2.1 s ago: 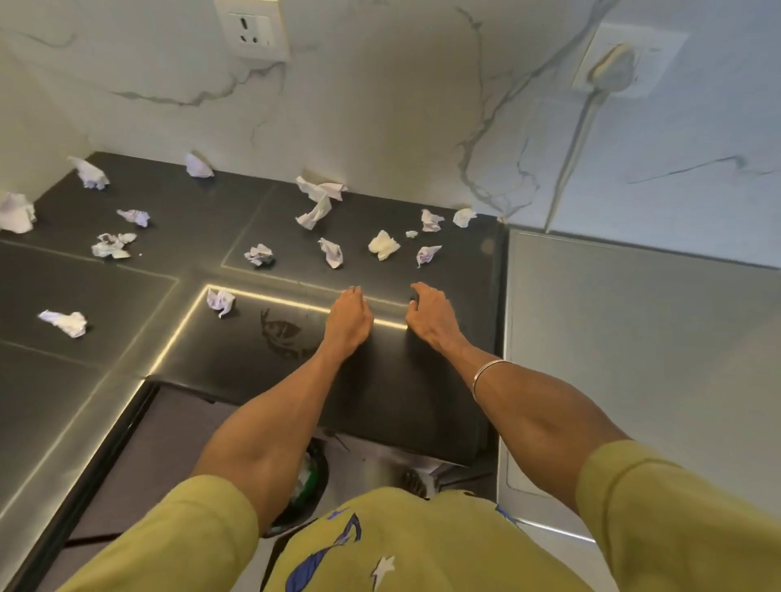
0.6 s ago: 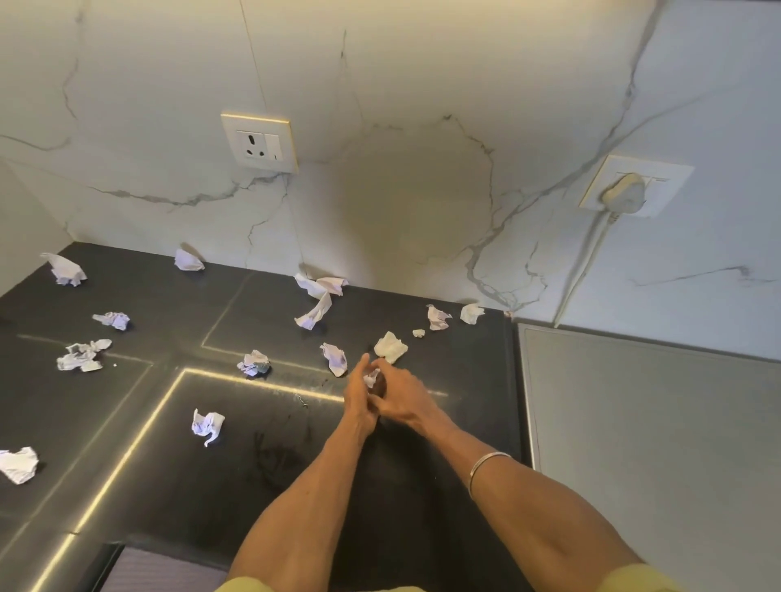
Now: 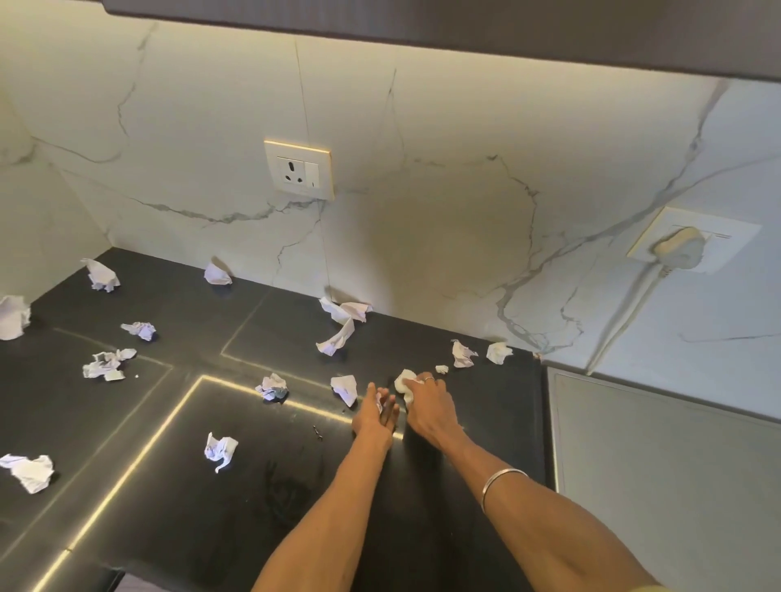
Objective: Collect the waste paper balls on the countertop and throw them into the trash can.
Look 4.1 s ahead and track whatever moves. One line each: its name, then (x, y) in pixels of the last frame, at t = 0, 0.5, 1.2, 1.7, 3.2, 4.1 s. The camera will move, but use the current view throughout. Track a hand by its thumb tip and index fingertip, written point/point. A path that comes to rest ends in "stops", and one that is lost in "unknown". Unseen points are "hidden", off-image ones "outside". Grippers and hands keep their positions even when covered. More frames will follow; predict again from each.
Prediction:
cream crumpled paper ball: (405, 383) (408, 399) (400, 406) (399, 390) hidden hidden
left hand: (379, 384)/(387, 391) (388, 396)/(389, 394) (406, 381)/(405, 393) (395, 364)/(405, 382) (401, 370)/(405, 381) (402, 371)/(405, 382)
right hand: (413, 405)/(406, 380) (407, 405)/(406, 399) (448, 376)/(444, 363) (465, 379)/(460, 360) (442, 375)/(437, 372) (457, 363)/(452, 355)

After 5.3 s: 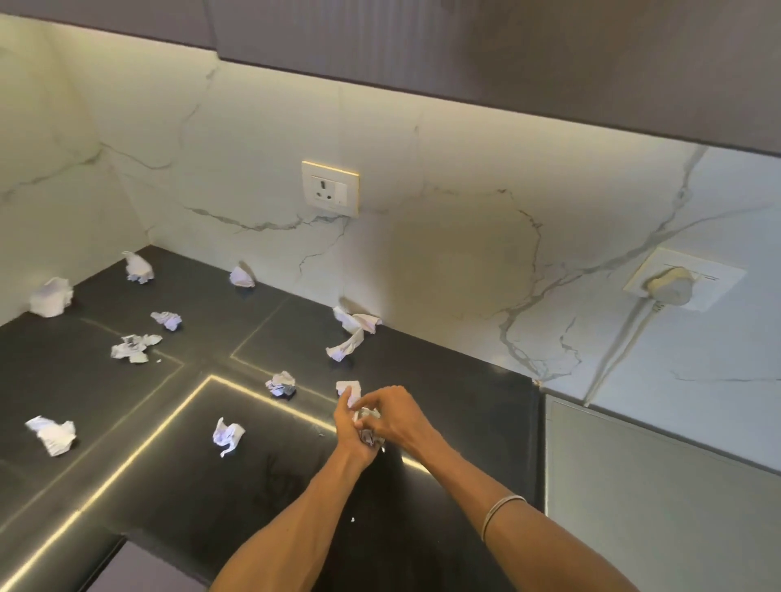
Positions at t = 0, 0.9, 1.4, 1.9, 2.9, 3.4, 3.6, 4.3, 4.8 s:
lilac-white crumpled paper ball: (348, 389) (340, 393) (212, 394) hidden hidden hidden hidden hidden hidden
white paper ball with tail: (227, 436) (227, 436) (227, 436) (227, 436) (182, 417) hidden hidden hidden hidden
left hand: (355, 387)/(376, 398) (283, 417)/(277, 427) (197, 381)/(237, 377) (107, 429)/(122, 437) (182, 398)/(210, 402) (241, 398)/(253, 415) (236, 403)/(239, 408) (265, 388)/(281, 393) (270, 367)/(307, 385)
right hand: (359, 422)/(351, 408) (349, 401)/(331, 396) (202, 398)/(199, 390) (97, 474)/(93, 464) (171, 405)/(175, 419) (247, 415)/(238, 397) (274, 390)/(262, 370) (246, 392)/(265, 376) (269, 389)/(274, 385)

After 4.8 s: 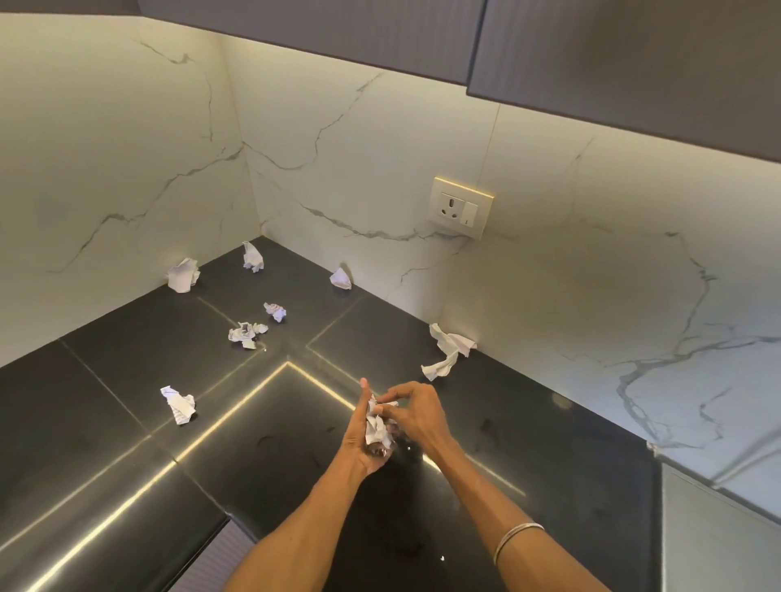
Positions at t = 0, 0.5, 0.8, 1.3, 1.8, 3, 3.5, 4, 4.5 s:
long twisted white paper: (448, 349) (445, 345) (442, 348) (435, 371) (392, 381) (192, 591) outside outside hidden
left hand: (372, 383)/(404, 405) (412, 364)/(410, 366) (408, 375)/(406, 378) (412, 374)/(407, 378) (376, 380)/(394, 389) outside outside outside outside
right hand: (372, 406)/(376, 403) (432, 360)/(436, 339) (427, 372)/(442, 340) (434, 379)/(441, 363) (378, 384)/(387, 402) outside outside outside outside

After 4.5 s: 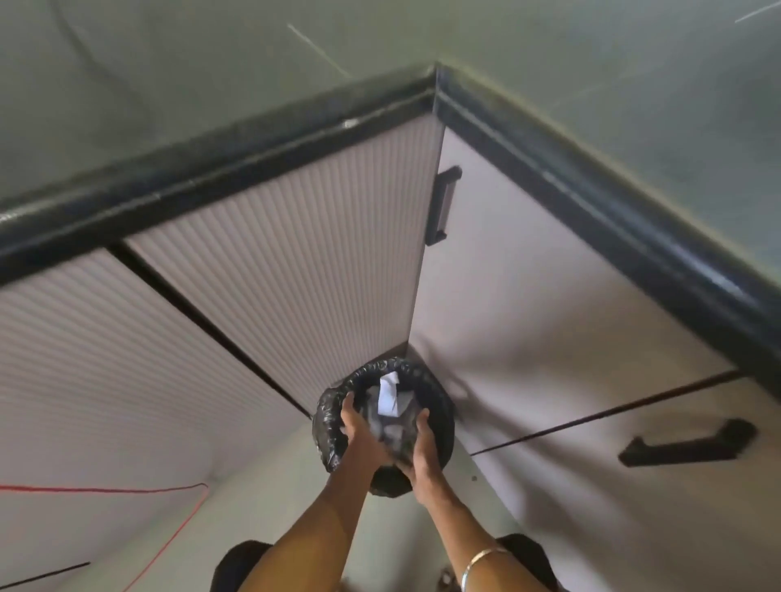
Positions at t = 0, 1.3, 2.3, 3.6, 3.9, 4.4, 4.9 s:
left hand: (357, 386)/(376, 411) (296, 421)/(285, 439) (321, 15)/(319, 55) outside outside outside outside
right hand: (425, 406)/(396, 417) (436, 450)/(460, 467) outside/(465, 20) outside outside outside outside

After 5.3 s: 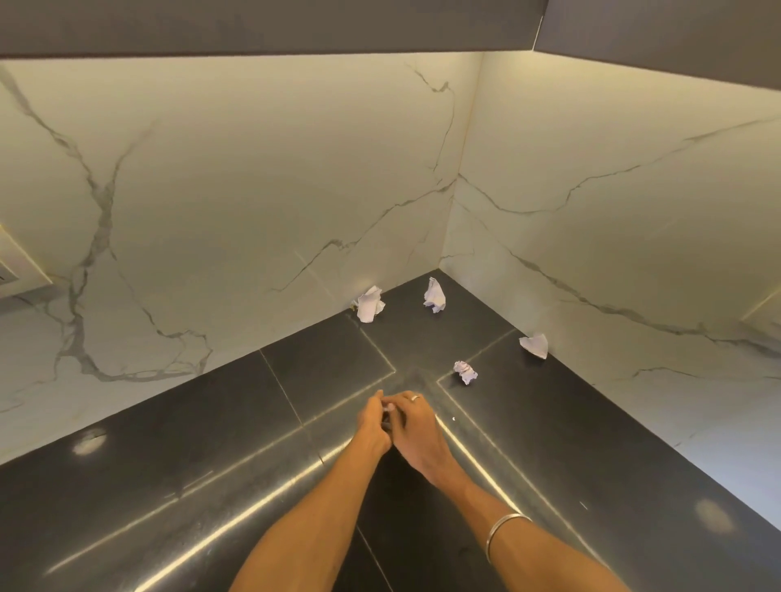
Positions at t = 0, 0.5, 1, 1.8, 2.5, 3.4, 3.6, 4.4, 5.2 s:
small purple paper ball: (465, 372) (457, 369) (413, 381) hidden hidden hidden hidden hidden hidden
triangular lilac paper ball: (535, 345) (535, 345) (535, 345) (535, 345) (535, 345) (412, 358) (406, 373) (342, 362) (351, 359)
large pale pink paper ball: (369, 304) (369, 304) (369, 304) (369, 304) (369, 304) (369, 304) (369, 304) (369, 304) (365, 328)
left hand: (385, 395)/(390, 404) (396, 387)/(398, 398) (377, 381)/(407, 394) (417, 381)/(427, 388) (437, 356)/(441, 360) (412, 361)/(419, 359) (388, 359)/(408, 366) (351, 349)/(352, 352) (356, 347)/(356, 343)
right hand: (396, 409)/(380, 404) (465, 396)/(458, 367) (408, 384)/(406, 383) (439, 384)/(428, 385) (515, 371)/(534, 344) (405, 350)/(409, 367) (397, 378)/(395, 384) (382, 331)/(373, 324) (375, 326)/(374, 331)

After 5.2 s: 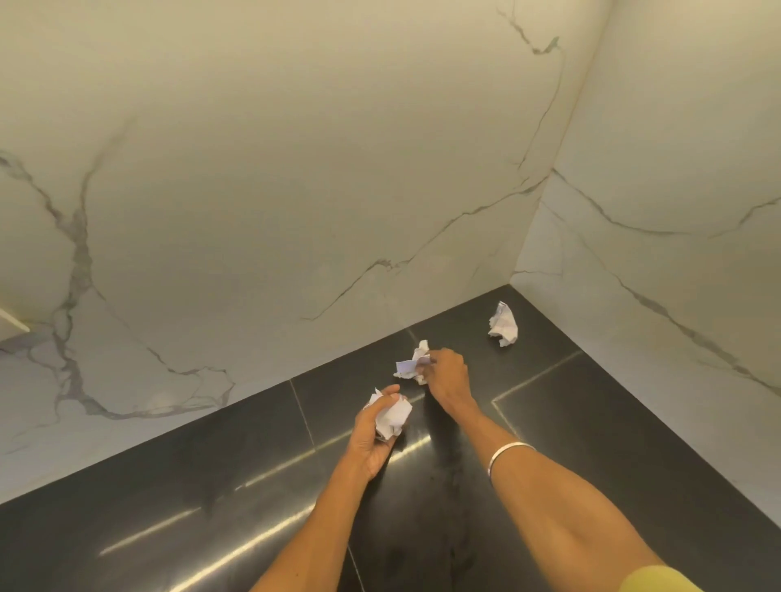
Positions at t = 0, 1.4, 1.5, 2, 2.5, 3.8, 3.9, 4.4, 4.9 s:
large pale pink paper ball: (411, 365) (361, 426) (364, 419) (381, 430) (389, 430) hidden hidden hidden hidden
pointed lilac-white paper ball: (503, 325) (503, 325) (503, 325) (503, 325) (503, 325) (498, 322) (494, 323) (492, 365) (472, 453)
left hand: (398, 399)/(399, 391) (386, 409)/(393, 416) (391, 402)/(397, 410) (392, 417)/(389, 413) (399, 413)/(394, 413) (413, 370)/(411, 380) (415, 371)/(413, 381) (415, 385)/(415, 393) (431, 444)/(430, 456)
right hand: (424, 365)/(422, 370) (376, 440)/(364, 421) (381, 433)/(371, 411) (401, 392)/(417, 355) (402, 398)/(398, 397) (490, 345)/(512, 305) (486, 345)/(504, 301) (483, 364)/(492, 367) (466, 470)/(481, 452)

